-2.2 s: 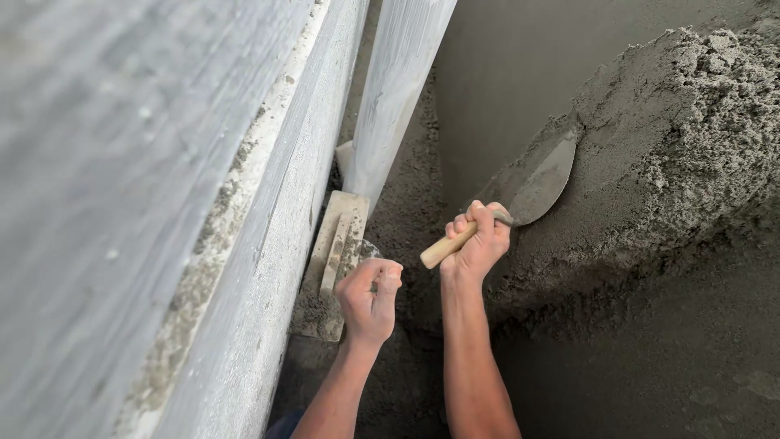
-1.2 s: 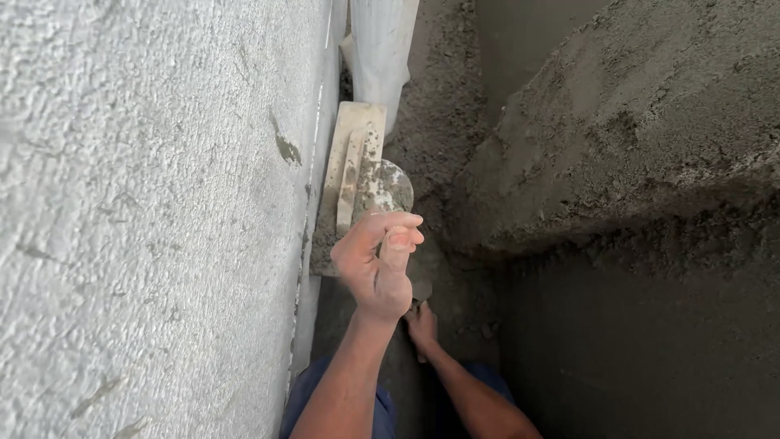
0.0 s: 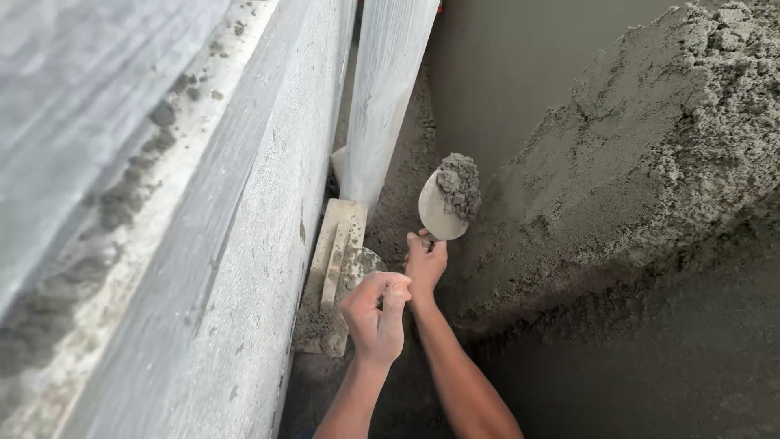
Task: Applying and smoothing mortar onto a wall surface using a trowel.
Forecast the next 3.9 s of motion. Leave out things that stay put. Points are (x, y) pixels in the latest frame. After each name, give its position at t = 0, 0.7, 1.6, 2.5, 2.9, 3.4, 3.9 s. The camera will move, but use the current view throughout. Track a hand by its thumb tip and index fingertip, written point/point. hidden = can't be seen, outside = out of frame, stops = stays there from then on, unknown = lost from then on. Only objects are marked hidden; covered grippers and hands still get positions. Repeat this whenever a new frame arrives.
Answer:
steel trowel with wooden handle: (442, 219) (524, 181) (393, 422) outside outside outside outside
left hand: (400, 283)/(405, 279) (387, 280)/(391, 274) (386, 266)/(400, 268) outside outside outside outside
right hand: (410, 234)/(420, 234) (475, 182)/(485, 198) outside outside outside outside outside

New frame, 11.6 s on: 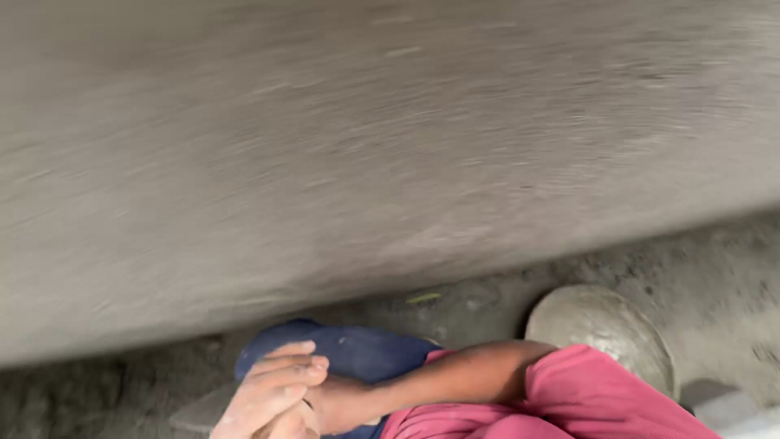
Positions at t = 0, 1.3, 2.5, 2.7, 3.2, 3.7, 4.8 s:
steel trowel with wooden handle: hidden (339, 265) (348, 311) (392, 347) (365, 327) (351, 314) (317, 254)
left hand: (299, 412)/(300, 382) (225, 231)/(258, 230) (250, 223)/(278, 223) (256, 224)/(285, 223) (268, 225)/(293, 229) (267, 215)/(289, 221) (222, 217)/(241, 209)

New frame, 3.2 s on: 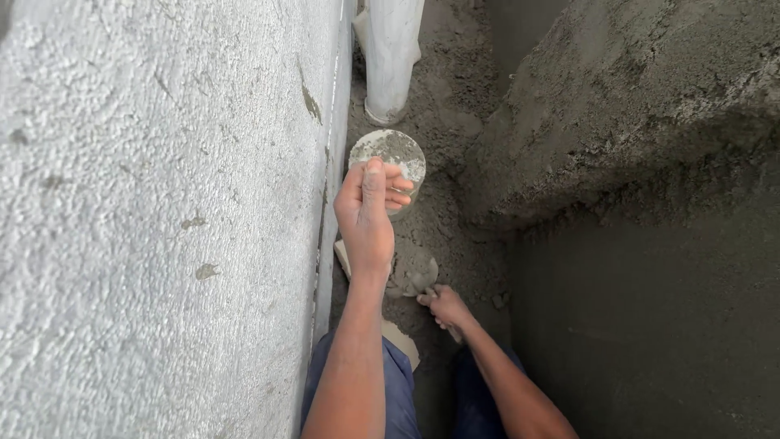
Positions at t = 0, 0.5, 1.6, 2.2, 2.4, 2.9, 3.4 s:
steel trowel with wooden handle: (422, 283) (418, 274) (421, 218) (433, 183) (419, 268) (407, 341) (390, 267)
left hand: (372, 163)/(399, 173) (374, 147)/(396, 161) (317, 132)/(339, 124) (313, 108)/(341, 110) (313, 107)/(340, 107) (325, 156)/(351, 148) (323, 125)/(348, 121)
right hand: (418, 296)/(429, 303) (415, 297)/(424, 299) (430, 270)/(434, 280) (477, 223)/(449, 221) unknown

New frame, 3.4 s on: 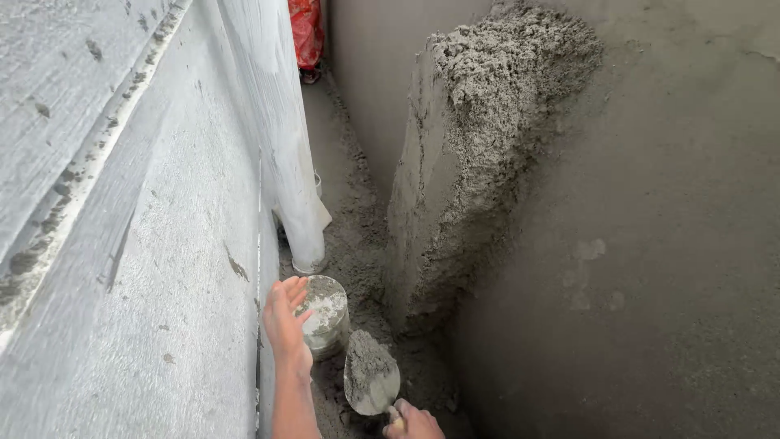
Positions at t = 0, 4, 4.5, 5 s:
steel trowel with wooden handle: (375, 388) (397, 339) (510, 376) (391, 382)
left hand: (276, 288)/(295, 279) (279, 280)/(296, 275) (282, 270)/(298, 267) (287, 274)/(304, 270)
right hand: (393, 427)/(400, 420) (417, 389)/(409, 366) (472, 314)/(478, 322) (387, 419)/(387, 425)

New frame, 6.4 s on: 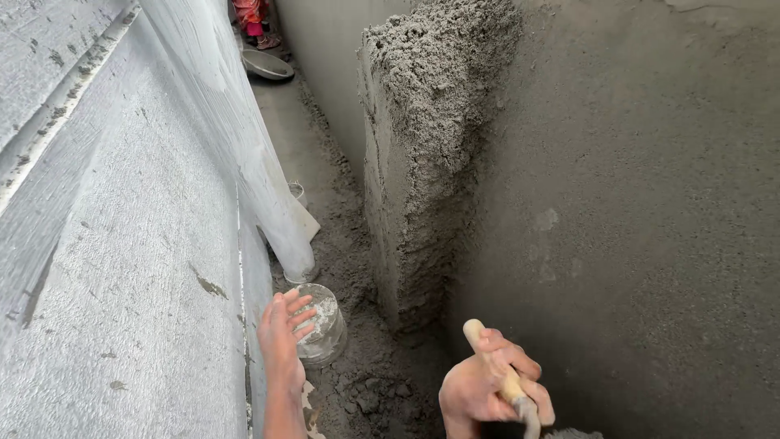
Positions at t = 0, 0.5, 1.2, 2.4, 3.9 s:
steel trowel with wooden handle: (522, 402) (438, 407) outside (421, 396) (514, 406)
right hand: (485, 351)/(504, 363) (419, 432)/(423, 430) outside (407, 426)/(409, 425) (537, 390)/(563, 394)

